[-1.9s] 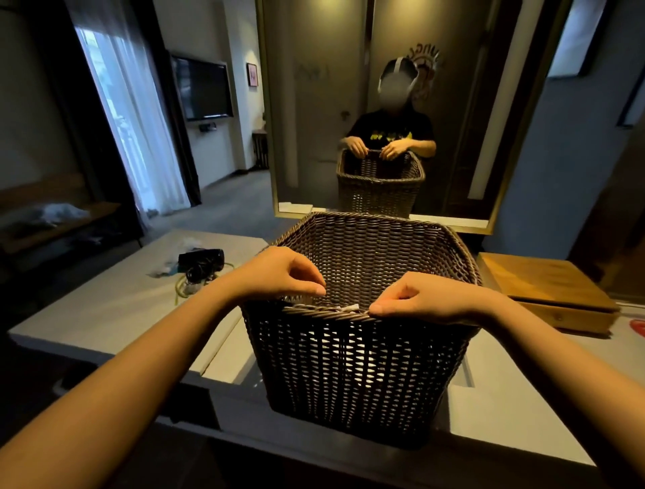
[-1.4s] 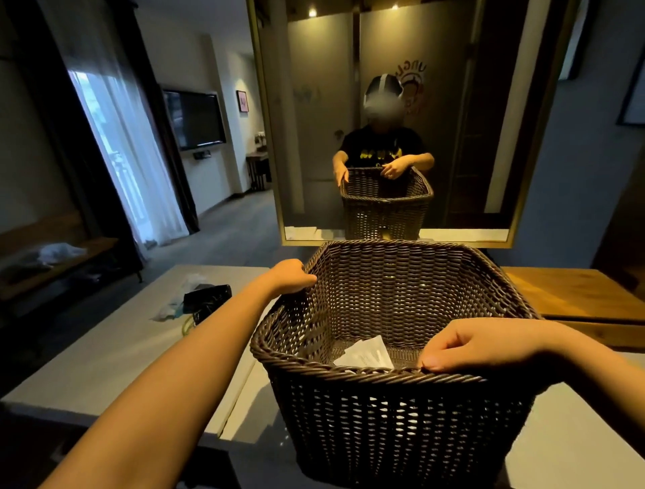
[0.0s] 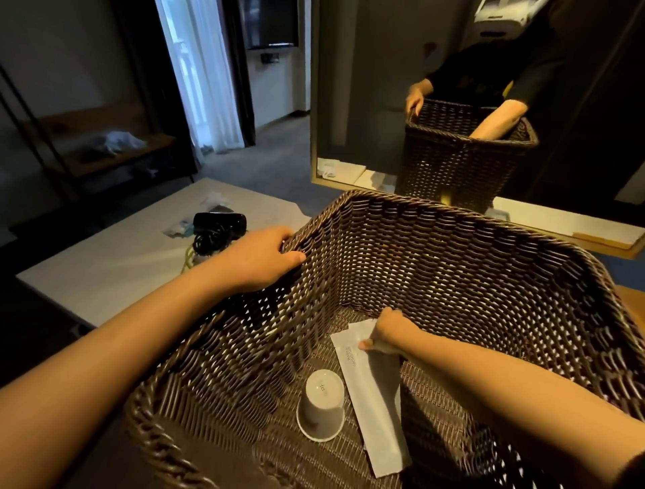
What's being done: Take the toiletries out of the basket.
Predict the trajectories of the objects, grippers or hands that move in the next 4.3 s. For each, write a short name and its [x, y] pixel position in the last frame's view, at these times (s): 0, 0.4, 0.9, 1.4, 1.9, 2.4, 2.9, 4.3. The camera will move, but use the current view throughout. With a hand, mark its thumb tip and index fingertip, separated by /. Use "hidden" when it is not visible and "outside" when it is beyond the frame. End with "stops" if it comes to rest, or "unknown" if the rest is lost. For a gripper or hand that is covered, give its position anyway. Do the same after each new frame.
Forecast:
white toothbrush packet: [373, 399] [370, 402] [369, 403] [386, 386] [403, 315] [381, 274] [357, 255] [329, 209]
left hand: [309, 249]/[302, 238] [309, 250]/[304, 239] [307, 248]/[302, 235] [308, 249]/[302, 237] [314, 246]/[312, 240] [381, 206]/[391, 210] [385, 242]/[389, 236] [346, 191]/[349, 186]
right hand: [355, 339]/[386, 322] [360, 346]/[374, 331] [337, 347]/[385, 333] [355, 340]/[368, 336] [378, 257]/[383, 252] [396, 197]/[402, 191] [384, 180]/[389, 176] [326, 401]/[321, 361]

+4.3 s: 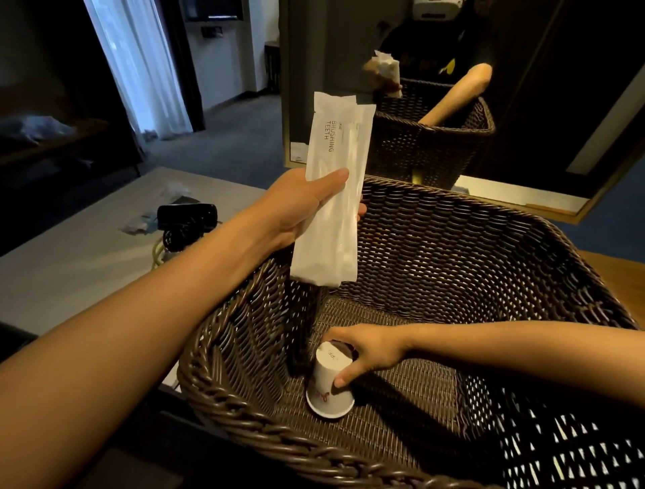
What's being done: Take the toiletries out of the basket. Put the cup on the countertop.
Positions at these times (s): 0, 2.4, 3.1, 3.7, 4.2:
white toothbrush packet: [331, 192] outside outside outside outside
white paper cup with red print: [331, 379] outside outside outside outside
left hand: [347, 172]/[346, 166] outside outside outside outside
right hand: [335, 383]/[323, 346] outside outside outside outside

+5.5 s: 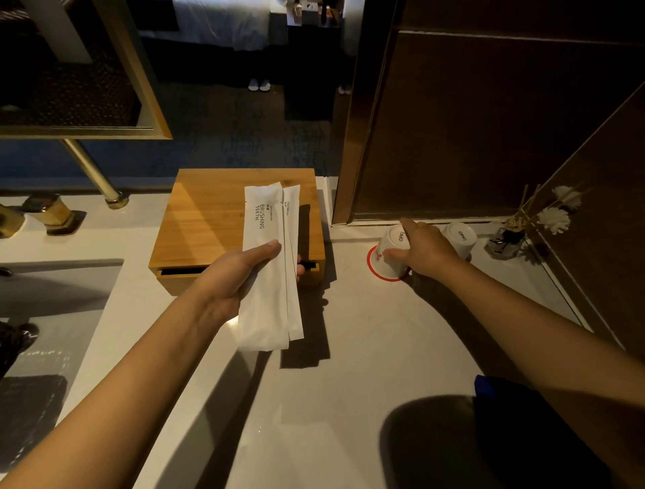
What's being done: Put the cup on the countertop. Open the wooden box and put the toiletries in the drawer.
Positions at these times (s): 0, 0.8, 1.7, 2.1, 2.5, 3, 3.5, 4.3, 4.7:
white toothbrush packet: [265, 268] [136, 300] [107, 320] [126, 341] [134, 330] [131, 314] [162, 311] [127, 321] [71, 310]
white toothbrush packet: hidden hidden hidden hidden hidden hidden [181, 296] [203, 274] [237, 316]
wooden box drawer: [192, 280] [225, 286] [218, 321] [222, 334] [226, 340] [231, 341] [204, 354] stops
left hand: [283, 244]/[284, 237] [153, 267]/[162, 260] [120, 287]/[142, 277] [144, 321]/[176, 300] [150, 305]/[170, 293] [143, 291]/[164, 276] [170, 286]/[178, 274] [125, 304]/[134, 288] [67, 300]/[76, 284]
right hand: [384, 255]/[400, 222] [285, 281]/[284, 270] [286, 327]/[284, 321] [285, 356]/[282, 348] [284, 370]/[280, 362] [282, 378]/[277, 370] [185, 319]/[197, 300] [221, 274]/[226, 264] [255, 308]/[253, 301]

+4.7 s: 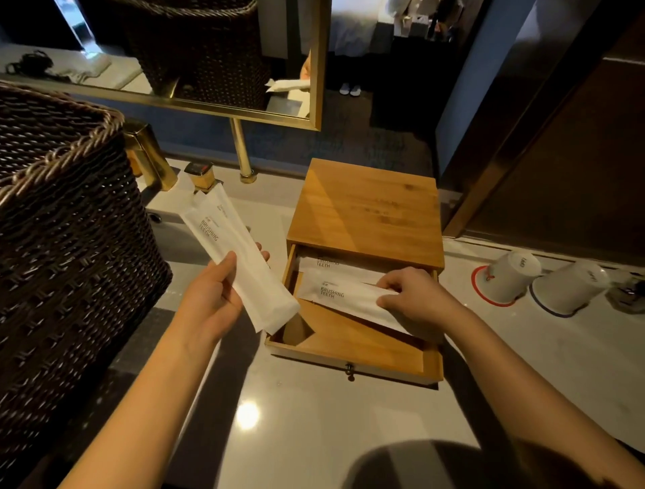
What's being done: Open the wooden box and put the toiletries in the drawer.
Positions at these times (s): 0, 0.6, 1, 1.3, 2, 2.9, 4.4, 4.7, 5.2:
white toothbrush packet: [236, 260] [247, 267] [250, 267] [257, 269] [296, 280] [241, 258] [255, 266] [256, 266] [291, 270]
white toothbrush packet: [363, 300] [357, 287] stops
white toothbrush packet: hidden hidden hidden hidden [319, 271] [362, 309] [355, 312] stops
left hand: [237, 252]/[241, 240] [248, 258]/[247, 247] [250, 257]/[248, 247] [259, 257]/[256, 246] [304, 268]/[307, 257] [242, 258]/[244, 242] [258, 264]/[256, 252] [259, 264]/[256, 250] [294, 270]/[298, 258]
right hand: [375, 297]/[370, 291] [368, 286]/[361, 272] [372, 320]/[368, 287] [379, 309]/[372, 283] [328, 298]/[335, 286] [387, 307]/[379, 301] [386, 302]/[382, 296] [385, 300]/[380, 298] [332, 289]/[330, 291]

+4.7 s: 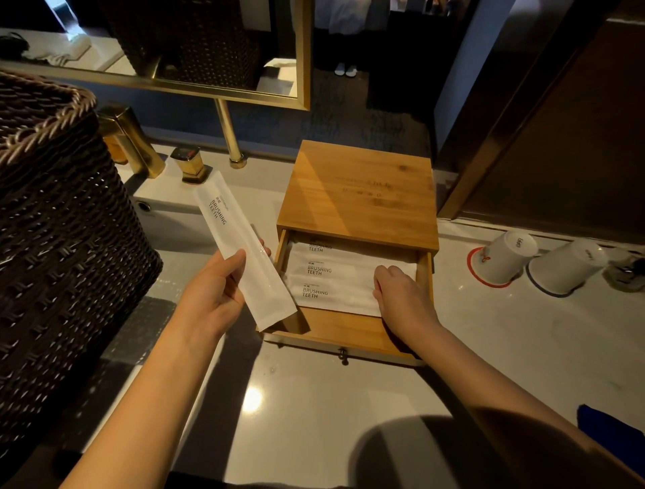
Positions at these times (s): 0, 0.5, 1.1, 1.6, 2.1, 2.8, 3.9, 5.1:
white toothbrush packet: [245, 252] [279, 256] [299, 256] [349, 301] [346, 319] [345, 325] [340, 318] [340, 318]
left hand: [246, 251]/[244, 236] [282, 255]/[286, 243] [297, 257]/[302, 253] [267, 280]/[274, 282] [271, 289]/[275, 281] [271, 289]/[273, 280] [275, 270]/[263, 253] [314, 219]/[314, 206]
right hand: [378, 284]/[374, 282] [322, 273]/[321, 276] [328, 263]/[324, 264] [369, 297]/[367, 301] [364, 313]/[364, 317] [370, 315]/[355, 307] [374, 296]/[371, 281] [344, 332]/[330, 340]

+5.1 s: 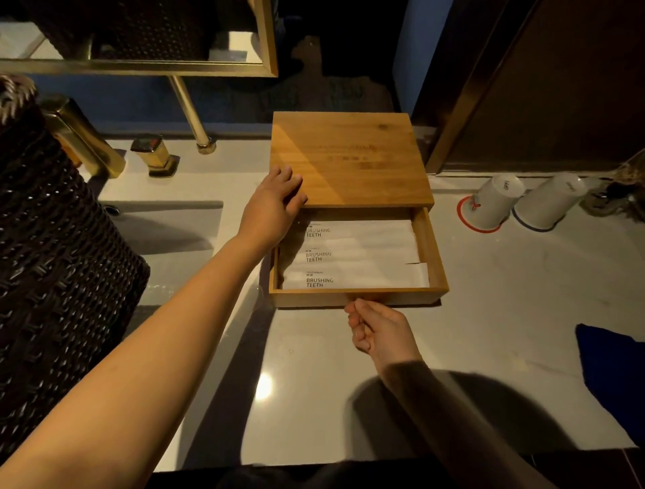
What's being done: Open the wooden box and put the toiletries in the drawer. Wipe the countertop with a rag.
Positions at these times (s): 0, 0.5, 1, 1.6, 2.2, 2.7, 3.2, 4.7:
wooden box drawer: [355, 262] [353, 228] [354, 217] stops
blue rag: [615, 371] [615, 371] [615, 371] [615, 371] outside outside outside [282, 386]
left hand: [305, 193]/[301, 180] [303, 192]/[299, 174] [302, 190]/[298, 168] [371, 295]/[348, 255] [438, 394]/[389, 354] [442, 404]/[396, 344] [405, 433]/[369, 378] [194, 385]/[157, 368]
right hand: [355, 301]/[343, 311] [351, 236]/[338, 244] [349, 216]/[341, 232] [489, 334]/[499, 293] [592, 379]/[602, 348] [568, 415]/[565, 370] [469, 360]/[461, 350] [273, 331]/[283, 291]

